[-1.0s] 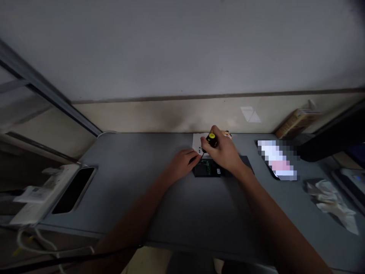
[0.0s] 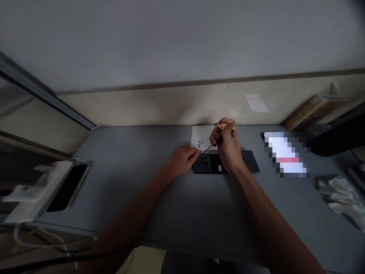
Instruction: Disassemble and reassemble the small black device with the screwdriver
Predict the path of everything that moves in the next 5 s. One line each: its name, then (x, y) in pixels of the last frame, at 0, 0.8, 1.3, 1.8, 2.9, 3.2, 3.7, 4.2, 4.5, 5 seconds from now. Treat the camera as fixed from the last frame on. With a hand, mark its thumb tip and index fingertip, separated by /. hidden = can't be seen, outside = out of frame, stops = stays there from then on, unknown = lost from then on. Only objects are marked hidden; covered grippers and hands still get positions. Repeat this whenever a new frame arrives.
black and yellow screwdriver: (220, 140) (221, 141) (218, 142) (247, 152) (263, 142) (243, 135) (229, 139) (235, 145) stops
black device base with circuit board: (208, 164) (208, 165) (207, 165) (207, 164) (217, 166) (217, 167) (216, 161) stops
black device cover: (248, 161) (248, 161) (248, 161) (237, 164) (219, 161) (218, 164) (216, 159) (215, 155) stops
left hand: (200, 152)/(198, 158) (198, 152)/(199, 158) (199, 152)/(198, 160) (203, 171)/(205, 155) (208, 180)/(212, 153) (209, 178)/(211, 157) (204, 160)/(208, 157) (201, 154)/(208, 152) (198, 157)/(206, 151) (201, 158)/(205, 158)
right hand: (230, 117)/(221, 127) (224, 122)/(227, 133) (223, 125)/(224, 131) (228, 155)/(223, 143) (264, 128)/(243, 133) (258, 118)/(241, 132) (237, 126)/(227, 138) (242, 129)/(236, 142) (240, 133)/(235, 144) (241, 133)/(236, 143)

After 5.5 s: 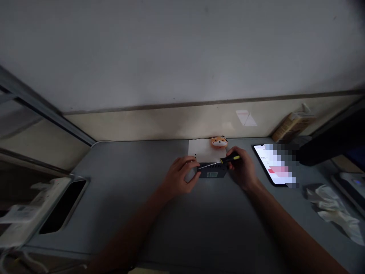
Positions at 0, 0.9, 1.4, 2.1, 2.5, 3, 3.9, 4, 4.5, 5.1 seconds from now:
black and yellow screwdriver: (227, 159) (218, 155) (220, 152) (246, 158) (245, 158) (234, 145) (216, 157) (218, 156) (253, 148) (250, 149)
tiny black screw: hidden hidden hidden hidden hidden hidden (195, 156) (196, 153) (220, 143) (218, 146)
left hand: (198, 171)/(200, 167) (196, 172)/(203, 169) (196, 169)/(202, 168) (202, 173)/(208, 170) (212, 173)/(218, 170) (210, 176)/(220, 173) (182, 161)/(189, 159) (183, 160)/(189, 159) (196, 176)/(200, 171) (199, 170)/(199, 168)
right hand: (232, 146)/(229, 156) (221, 148)/(216, 154) (227, 144)/(218, 150) (252, 147)/(251, 151) (250, 147)/(250, 152) (247, 140)/(236, 144) (219, 150)/(216, 156) (223, 148)/(218, 155) (269, 144)/(265, 148) (262, 142)/(260, 145)

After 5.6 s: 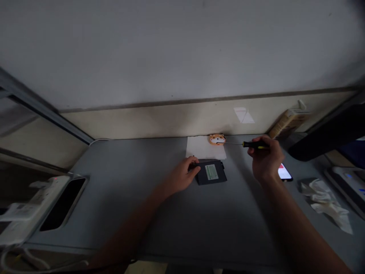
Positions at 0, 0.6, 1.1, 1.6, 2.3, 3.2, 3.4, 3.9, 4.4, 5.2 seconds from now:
black and yellow screwdriver: (250, 145) (255, 144) (256, 147) (229, 156) (225, 159) (222, 151) (238, 148) (244, 151) (243, 152) (245, 147)
black device base with circuit board: (211, 172) (211, 173) (208, 169) (207, 168) stops
tiny black screw: (217, 143) (221, 143) (220, 146) (195, 158) hidden hidden hidden hidden hidden hidden
tiny black screw: hidden hidden hidden hidden hidden (196, 152) (207, 149) (213, 158) (214, 160) hidden
left hand: (199, 167)/(199, 166) (203, 187)/(206, 164) (198, 164)/(199, 168) (191, 159)/(196, 159) (189, 164)/(196, 164) (184, 157)/(189, 152) (189, 159)/(195, 151) (196, 166)/(204, 161) (202, 171)/(211, 160) (197, 167)/(204, 155)
right hand: (264, 139)/(261, 141) (273, 137)/(270, 144) (272, 138)/(268, 145) (237, 148)/(232, 153) (234, 150)/(230, 156) (228, 143)/(223, 149) (247, 140)/(242, 146) (252, 141)/(252, 148) (250, 143)/(251, 149) (252, 140)/(246, 144)

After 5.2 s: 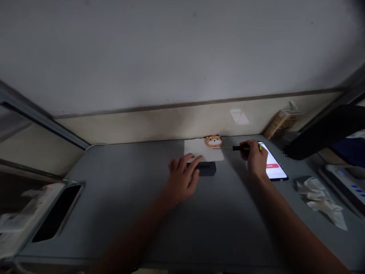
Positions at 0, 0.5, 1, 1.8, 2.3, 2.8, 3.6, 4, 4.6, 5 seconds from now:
black and yellow screwdriver: (240, 148) (236, 150) (238, 149) (242, 172) (227, 180) (217, 186) (235, 157) (242, 154) (228, 166) (229, 172)
black device base with circuit board: (203, 170) (203, 170) (203, 170) (204, 176) (204, 178) (203, 178) (204, 176) (204, 177) (198, 184) (196, 185)
black device cover: (204, 166) (204, 166) (204, 166) (203, 173) (204, 175) (202, 174) (203, 173) (204, 174) (199, 181) (196, 183)
left hand: (194, 170)/(201, 158) (181, 162)/(187, 156) (182, 161)/(190, 159) (194, 165)/(195, 166) (194, 166)/(197, 168) (193, 168)/(197, 168) (194, 156)/(194, 158) (200, 167)/(197, 163) (195, 172)/(205, 167) (194, 171)/(204, 169)
right hand: (247, 141)/(242, 145) (241, 145)/(236, 150) (243, 143)/(237, 149) (244, 160)/(242, 172) (221, 175)/(228, 187) (213, 179)/(213, 193) (241, 148)/(235, 157) (250, 146)/(241, 153) (228, 158)/(228, 169) (229, 162)/(229, 173)

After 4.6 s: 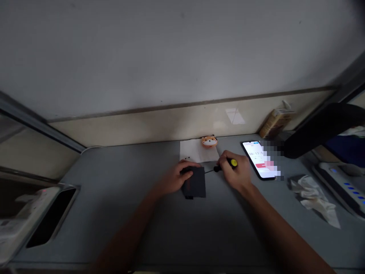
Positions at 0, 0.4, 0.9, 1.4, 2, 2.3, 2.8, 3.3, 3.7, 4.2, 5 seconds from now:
black and yellow screwdriver: (221, 167) (222, 173) (218, 182) (217, 182) (215, 184) (216, 183) (222, 177) (233, 161) (237, 159) (240, 163) (232, 178)
black device base with circuit board: (194, 185) (191, 186) (191, 185) (194, 186) (194, 187) (194, 186) (196, 183) (193, 186) (191, 185) (194, 188) (202, 189)
left hand: (190, 172)/(200, 167) (189, 172)/(199, 170) (190, 171)/(198, 167) (199, 179)/(204, 177) (200, 182)/(204, 180) (199, 182)/(204, 180) (205, 194)/(206, 186) (198, 169)/(199, 171) (186, 153)/(187, 153) (196, 192)/(198, 171) (197, 201)/(194, 176)
right hand: (221, 158)/(222, 169) (222, 162)/(222, 173) (215, 170)/(218, 183) (214, 170)/(218, 182) (214, 171)/(216, 183) (214, 170)/(216, 183) (220, 164)/(221, 176) (236, 149)/(232, 159) (243, 146)/(237, 154) (244, 148)/(241, 159) (227, 168)/(231, 181)

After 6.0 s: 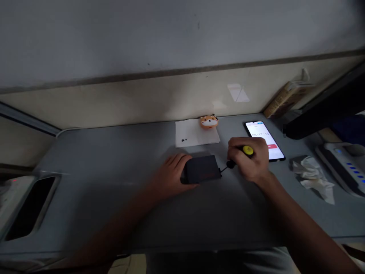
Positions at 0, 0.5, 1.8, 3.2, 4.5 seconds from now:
black and yellow screwdriver: (233, 162) (218, 169) (223, 160) (222, 142) (224, 144)
black device cover: (202, 169) (203, 171) (229, 178) (229, 178) hidden
left hand: (198, 185)/(193, 159) (202, 189)/(195, 159) (197, 178)/(200, 163) (200, 178)/(200, 168) (201, 176)/(200, 166)
right hand: (231, 150)/(235, 163) (226, 152)/(223, 168) (220, 149)/(223, 162) (231, 127)/(227, 137) (244, 126)/(228, 133)

